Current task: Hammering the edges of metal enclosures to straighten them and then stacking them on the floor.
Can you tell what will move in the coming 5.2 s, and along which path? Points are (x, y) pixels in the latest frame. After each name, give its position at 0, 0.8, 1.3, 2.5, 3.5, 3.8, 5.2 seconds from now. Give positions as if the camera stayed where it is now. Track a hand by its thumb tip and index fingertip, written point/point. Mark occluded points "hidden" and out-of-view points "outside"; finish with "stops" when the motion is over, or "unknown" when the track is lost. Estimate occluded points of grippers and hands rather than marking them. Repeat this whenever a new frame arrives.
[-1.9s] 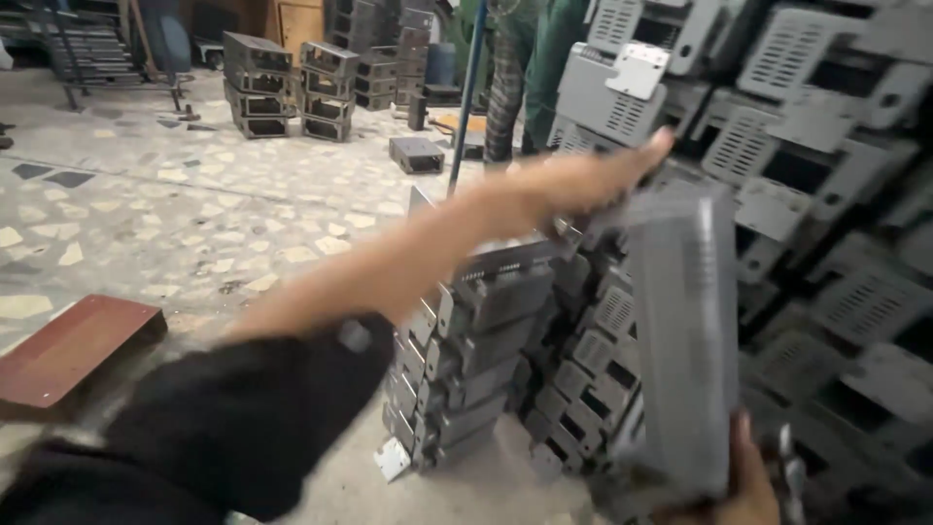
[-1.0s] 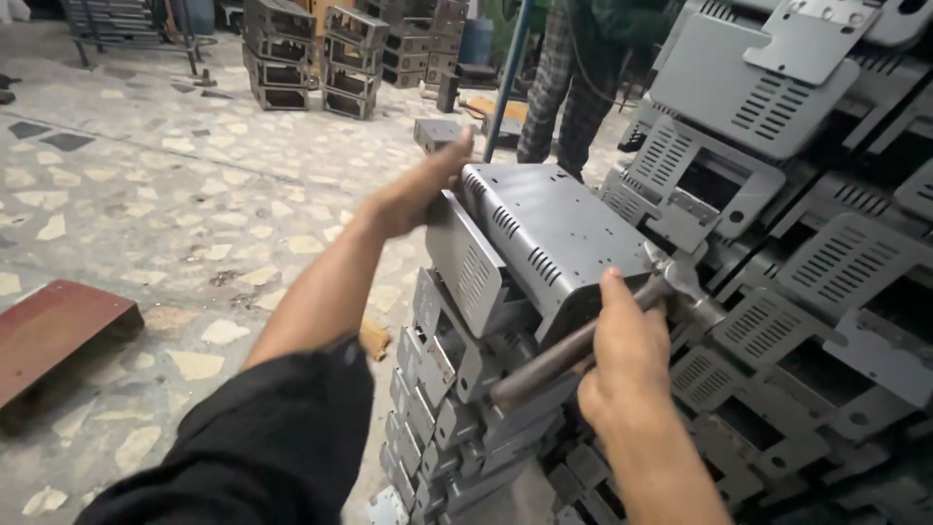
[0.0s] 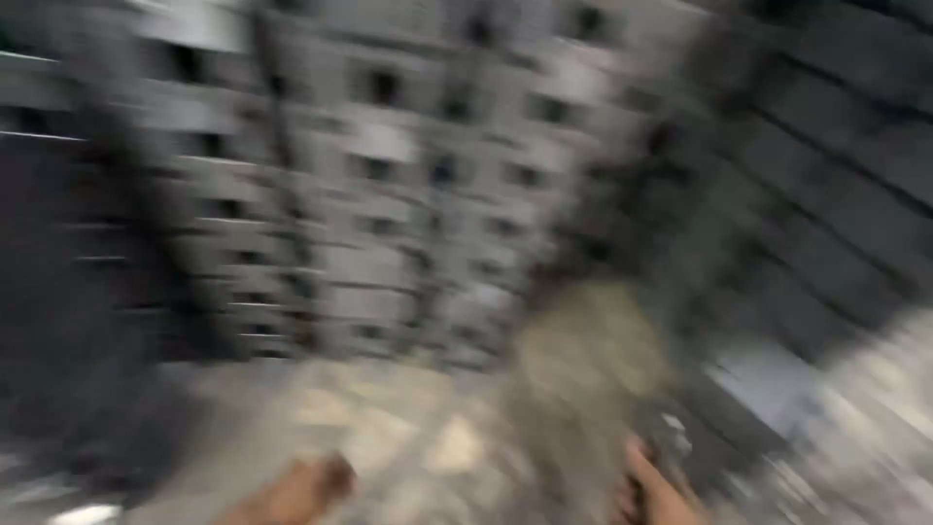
steel hammer with dark handle: (653, 459) outside outside outside (710, 514) (707, 516) (727, 512)
gray vented metal enclosure: hidden (791, 435) (779, 418) (510, 408) (503, 377) (504, 375) (542, 432)
left hand: (328, 453)/(329, 452) (783, 442)/(732, 458) (776, 438)/(758, 441) (498, 387)/(506, 370) (502, 357)/(501, 344) (510, 354)/(504, 343) (564, 438)/(550, 406)
right hand: (645, 459)/(642, 456) outside outside outside outside/(740, 490) outside/(728, 481) outside/(748, 481)

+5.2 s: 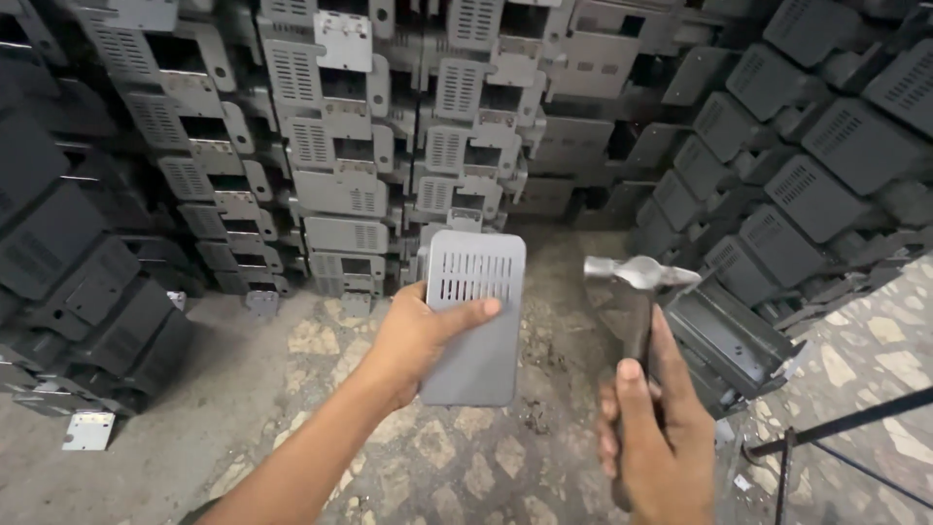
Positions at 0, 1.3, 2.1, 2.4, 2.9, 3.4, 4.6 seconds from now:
steel hammer with dark handle: (636, 338) (652, 377) (560, 391) (729, 390) (643, 441) (626, 424) (630, 385)
gray vented metal enclosure: (472, 318) (453, 437) (513, 408) (620, 330) (577, 347) (546, 358) (448, 302)
left hand: (489, 313)/(477, 295) (497, 347)/(444, 376) (420, 248)/(440, 264) (454, 288)/(481, 307) (486, 334)/(495, 282) (511, 336)/(494, 279) (458, 294)/(449, 271)
right hand: (624, 376)/(651, 310) (613, 380)/(597, 390) (542, 408)/(551, 431) (726, 359)/(677, 342) (657, 390)/(627, 380) (642, 390)/(619, 378) (598, 385)/(599, 421)

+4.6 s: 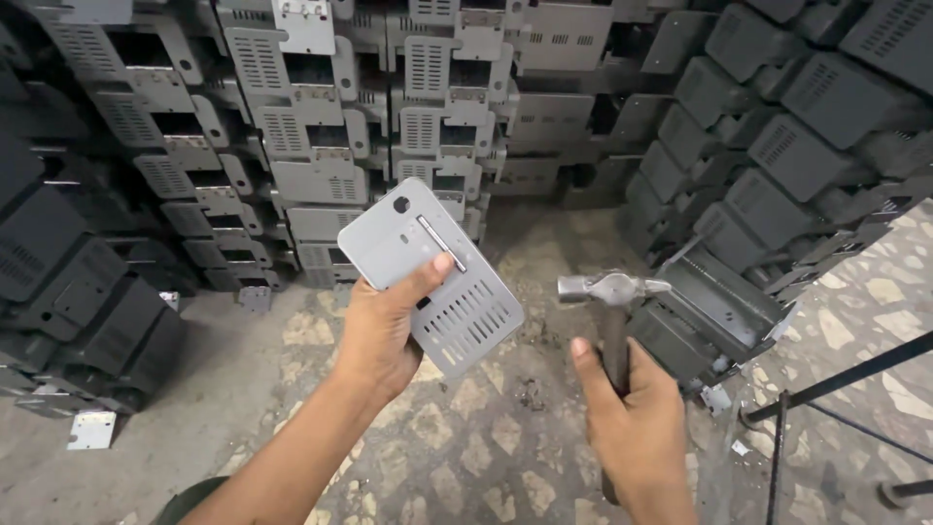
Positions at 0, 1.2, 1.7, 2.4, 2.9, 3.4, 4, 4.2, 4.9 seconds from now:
steel hammer with dark handle: (614, 350) (651, 341) (588, 351) (624, 342) (599, 337) (582, 349) (614, 331) (587, 348) (583, 346)
gray vented metal enclosure: (432, 279) (418, 272) (433, 276) (412, 271) (420, 268) (426, 271) (426, 267) stops
left hand: (440, 270)/(431, 249) (420, 256)/(417, 236) (434, 267)/(429, 247) (403, 248)/(408, 237) (417, 249)/(421, 237) (424, 252)/(425, 235) (423, 250)/(425, 235) (415, 247)/(417, 234) (418, 238)/(423, 228)
right hand: (583, 352)/(586, 386) (606, 335)/(608, 349) (572, 363)/(574, 368) (581, 337)/(585, 343) (556, 342)/(558, 354) (556, 355)/(556, 365) (571, 339)/(567, 337) (557, 351)/(555, 360) (557, 350)/(556, 357)

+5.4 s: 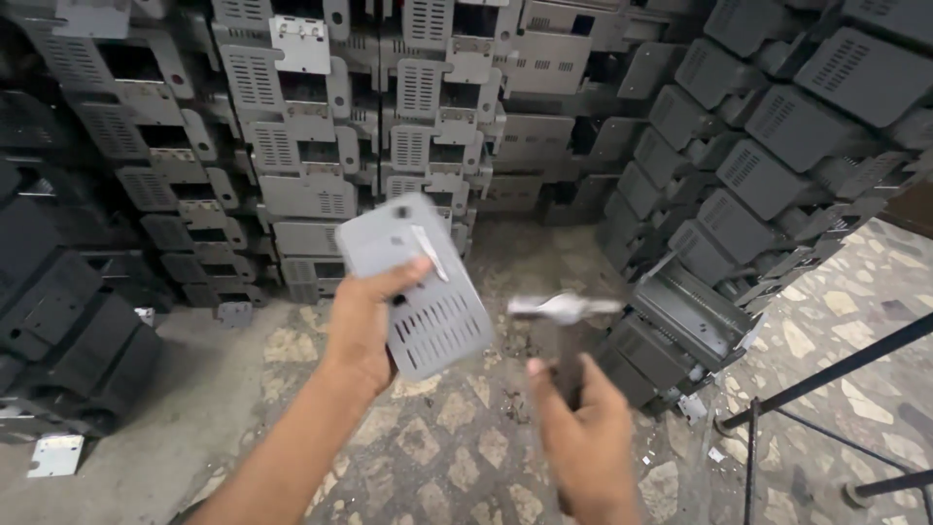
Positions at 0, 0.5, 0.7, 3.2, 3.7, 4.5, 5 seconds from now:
steel hammer with dark handle: (569, 367) (667, 341) (605, 358) hidden (586, 424) (710, 360) (716, 330)
gray vented metal enclosure: (415, 286) (468, 348) (458, 349) outside hidden hidden hidden
left hand: (424, 275)/(419, 260) (479, 375)/(472, 342) (479, 373)/(450, 323) outside (361, 289)/(390, 255) (696, 341)/(654, 340) (675, 317)/(675, 307)
right hand: (539, 372)/(539, 375) (627, 344)/(616, 341) (584, 365)/(586, 380) unknown

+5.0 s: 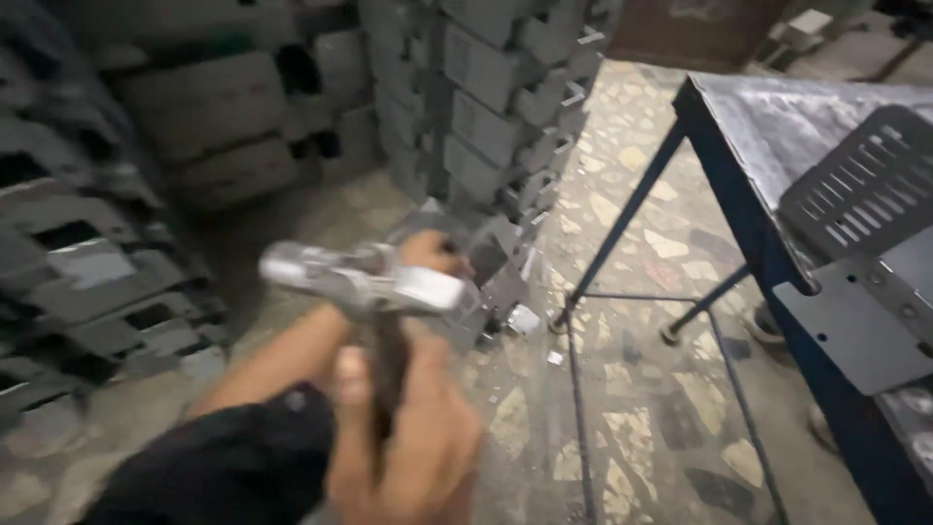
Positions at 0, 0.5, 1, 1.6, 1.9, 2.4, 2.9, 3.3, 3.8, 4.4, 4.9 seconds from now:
steel hammer with dark handle: (382, 350) (399, 362) (221, 499) (280, 449) (285, 409) (260, 434) (202, 485) (189, 488) outside (231, 485) outside
gray vented metal enclosure: (445, 262) outside outside outside outside outside outside outside outside outside outside
left hand: (461, 270)/(462, 257) (54, 437)/(87, 492) outside outside outside outside outside outside outside outside outside
right hand: (349, 365)/(389, 324) (374, 373)/(388, 358) outside/(204, 507) (271, 480)/(274, 415) (271, 445)/(290, 360) (224, 495)/(274, 387) outside/(224, 412) outside/(200, 430) outside/(165, 515) outside/(242, 420) outside/(159, 515)

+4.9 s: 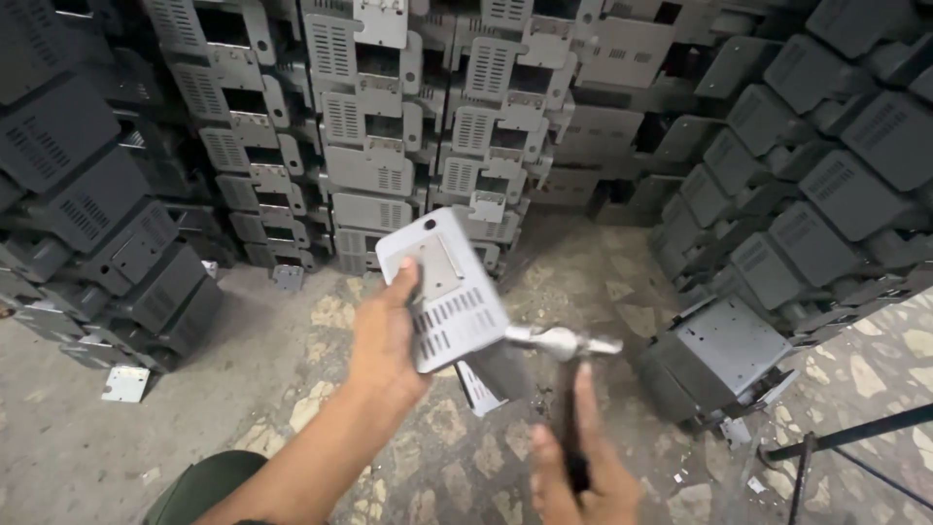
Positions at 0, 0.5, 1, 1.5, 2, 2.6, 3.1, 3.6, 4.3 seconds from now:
steel hammer with dark handle: (569, 405) (591, 397) (648, 385) (586, 396) (613, 413) (573, 398) (629, 386) (582, 394) (572, 405)
left hand: (409, 265)/(422, 266) (404, 266)/(418, 266) (417, 257)/(432, 251) (419, 255)/(435, 253) (404, 255)/(420, 250) (408, 258)/(427, 259) (415, 257)/(429, 250) (409, 255)/(423, 252) (408, 254)/(423, 257)
right hand: (534, 447)/(582, 376) (554, 438)/(610, 367) (617, 415)/(667, 342) (560, 440)/(596, 367) (569, 449)/(629, 375) (548, 436)/(585, 374) (606, 422)/(643, 353) (558, 436)/(597, 362) (540, 447)/(580, 373)

